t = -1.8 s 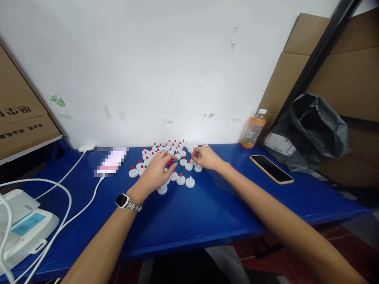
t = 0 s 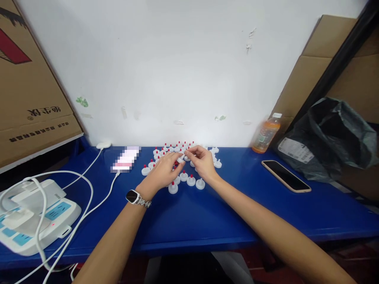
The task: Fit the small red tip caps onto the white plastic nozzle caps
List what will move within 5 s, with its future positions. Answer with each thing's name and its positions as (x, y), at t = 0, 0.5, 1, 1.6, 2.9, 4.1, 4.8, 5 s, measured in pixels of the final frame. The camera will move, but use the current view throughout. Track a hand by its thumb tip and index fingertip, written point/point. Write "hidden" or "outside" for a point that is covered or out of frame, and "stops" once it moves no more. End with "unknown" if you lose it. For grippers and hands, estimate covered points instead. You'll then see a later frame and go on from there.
white plastic nozzle cap: (181, 159) (182, 156) (187, 158) (196, 160) hidden hidden hidden hidden
white plastic nozzle cap: hidden hidden hidden (208, 156) (173, 160) (184, 157) (184, 155) (183, 154)
left hand: (184, 162)/(186, 157) (185, 161)/(185, 145) (181, 160)/(180, 155) (190, 166)/(189, 166) (177, 163)/(174, 160) (187, 161)/(190, 153) (186, 159)/(188, 151) (185, 157)/(186, 146)
right hand: (186, 152)/(188, 154) (189, 145)/(193, 157) (190, 161)/(190, 161) (206, 158)/(205, 158) (179, 165)/(181, 166) (189, 149)/(192, 151) (189, 149)/(191, 153) (190, 146)/(190, 156)

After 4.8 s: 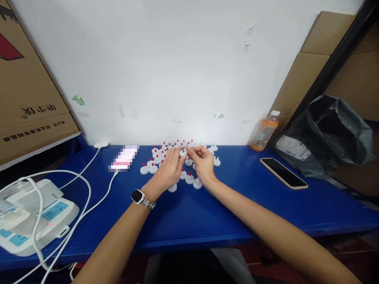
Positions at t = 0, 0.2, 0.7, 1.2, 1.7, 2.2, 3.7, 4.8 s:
white plastic nozzle cap: (183, 153) (181, 152) (184, 152) (185, 161) (189, 166) (189, 168) hidden hidden
white plastic nozzle cap: hidden hidden hidden hidden hidden hidden (187, 158) (168, 155)
left hand: (185, 157)/(187, 149) (183, 155)/(184, 144) (182, 151)/(187, 147) (182, 154)/(180, 149) (181, 158)/(182, 159) (182, 161)/(181, 163) (184, 162)/(184, 164) (174, 156)/(174, 155)
right hand: (188, 147)/(190, 151) (189, 144)/(189, 154) (183, 149)/(184, 153) (183, 157)/(186, 159) (191, 163)/(188, 163) (188, 172)/(189, 167) (191, 162)/(188, 156) (180, 155)/(179, 157)

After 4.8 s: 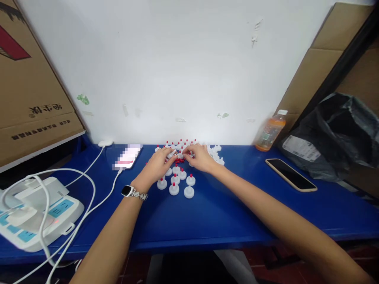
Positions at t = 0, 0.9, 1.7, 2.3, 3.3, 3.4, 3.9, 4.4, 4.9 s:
white plastic nozzle cap: (172, 155) (178, 156) (182, 156) (183, 157) (199, 157) (199, 157) hidden hidden hidden
white plastic nozzle cap: hidden hidden hidden hidden hidden (200, 141) (193, 144) (173, 155) (176, 155)
left hand: (178, 156)/(177, 155) (182, 159)/(180, 158) (186, 162)/(184, 156) (187, 162)/(188, 153) (184, 155)/(187, 155) (186, 154)/(189, 154) (186, 155)/(185, 147) (178, 157)/(177, 155) (180, 158)/(179, 156)
right hand: (184, 154)/(183, 157) (187, 155)/(187, 155) (186, 147)/(188, 150) (187, 146)/(193, 157) (198, 147)/(196, 148) (200, 142)/(199, 140) (195, 142)/(192, 142) (184, 158)/(186, 158) (183, 155)/(186, 157)

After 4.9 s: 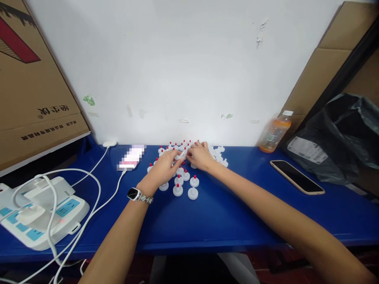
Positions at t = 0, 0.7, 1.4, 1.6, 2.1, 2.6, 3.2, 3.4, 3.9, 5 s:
white plastic nozzle cap: (180, 156) (182, 157) (185, 156) (187, 157) (188, 157) (191, 157) (194, 158) (194, 167) hidden hidden
small red tip cap: hidden (193, 159) (191, 153) (191, 153) (190, 151) (193, 152) (197, 153) hidden hidden hidden
left hand: (184, 159)/(183, 157) (185, 160)/(184, 157) (189, 161)/(188, 159) (190, 161)/(190, 159) (193, 162)/(192, 157) (196, 162)/(193, 144) (188, 159)/(187, 150) (185, 163)/(179, 167) (202, 187)/(200, 170) (215, 166)/(215, 154)
right hand: (187, 156)/(189, 158) (194, 160)/(195, 159) (190, 153)/(193, 154) (192, 151)/(193, 155) (190, 149)/(194, 156) (190, 150)/(198, 157) (197, 153)/(200, 151) (197, 166)/(195, 164) (195, 169)/(192, 166) (220, 158)/(223, 159)

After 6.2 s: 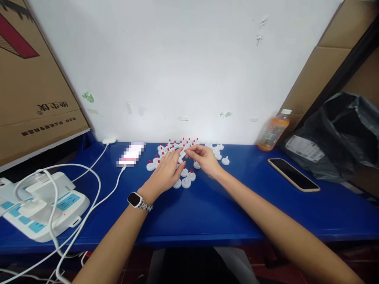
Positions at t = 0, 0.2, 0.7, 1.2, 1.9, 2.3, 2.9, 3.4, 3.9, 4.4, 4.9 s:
white plastic nozzle cap: (182, 155) (182, 156) (187, 156) (201, 165) (201, 165) hidden hidden hidden hidden hidden hidden
small red tip cap: (185, 151) (184, 151) (189, 150) (202, 161) (202, 161) hidden hidden hidden hidden hidden hidden
white plastic nozzle cap: hidden hidden hidden hidden (207, 148) (183, 153) (174, 157) (182, 157) (180, 161) (181, 159) (184, 158)
small red tip cap: hidden hidden hidden hidden hidden hidden hidden hidden hidden (192, 159) (184, 150)
left hand: (185, 164)/(184, 149) (186, 164)/(184, 149) (184, 162)/(181, 145) (188, 159)/(189, 155) (203, 156)/(203, 149) (186, 155)/(182, 159) (178, 159)/(178, 160) (185, 164)/(187, 151) (183, 162)/(186, 155) (184, 163)/(187, 155) (186, 164)/(186, 158)
right hand: (186, 151)/(186, 152) (185, 152)/(186, 155) (189, 151)/(190, 154) (205, 147)/(202, 148) (210, 146)/(207, 147) (191, 151)/(189, 151) (184, 157)/(185, 159) (183, 150)/(188, 154) (194, 163)/(195, 163) (193, 160)/(194, 162) (184, 149)/(185, 151)

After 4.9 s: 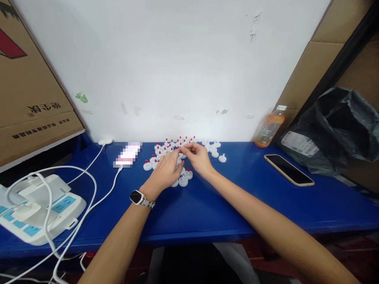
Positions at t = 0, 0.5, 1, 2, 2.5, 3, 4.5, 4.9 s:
small red tip cap: (180, 149) (180, 150) (188, 151) hidden hidden hidden hidden hidden
white plastic nozzle cap: hidden hidden hidden (186, 149) (169, 155) (172, 155) (178, 156) (183, 155)
left hand: (183, 162)/(183, 157) (184, 161)/(183, 147) (187, 161)/(180, 142) (189, 154)/(190, 144) (172, 157)/(169, 158) (173, 159)/(173, 157) (184, 162)/(181, 145) (177, 158)/(177, 158)
right hand: (180, 148)/(182, 150) (180, 150)/(186, 155) (188, 153)/(191, 154) (189, 146)/(188, 147) (177, 158)/(180, 159) (181, 157)/(182, 157) (181, 149)/(183, 152) (187, 160)/(184, 162)

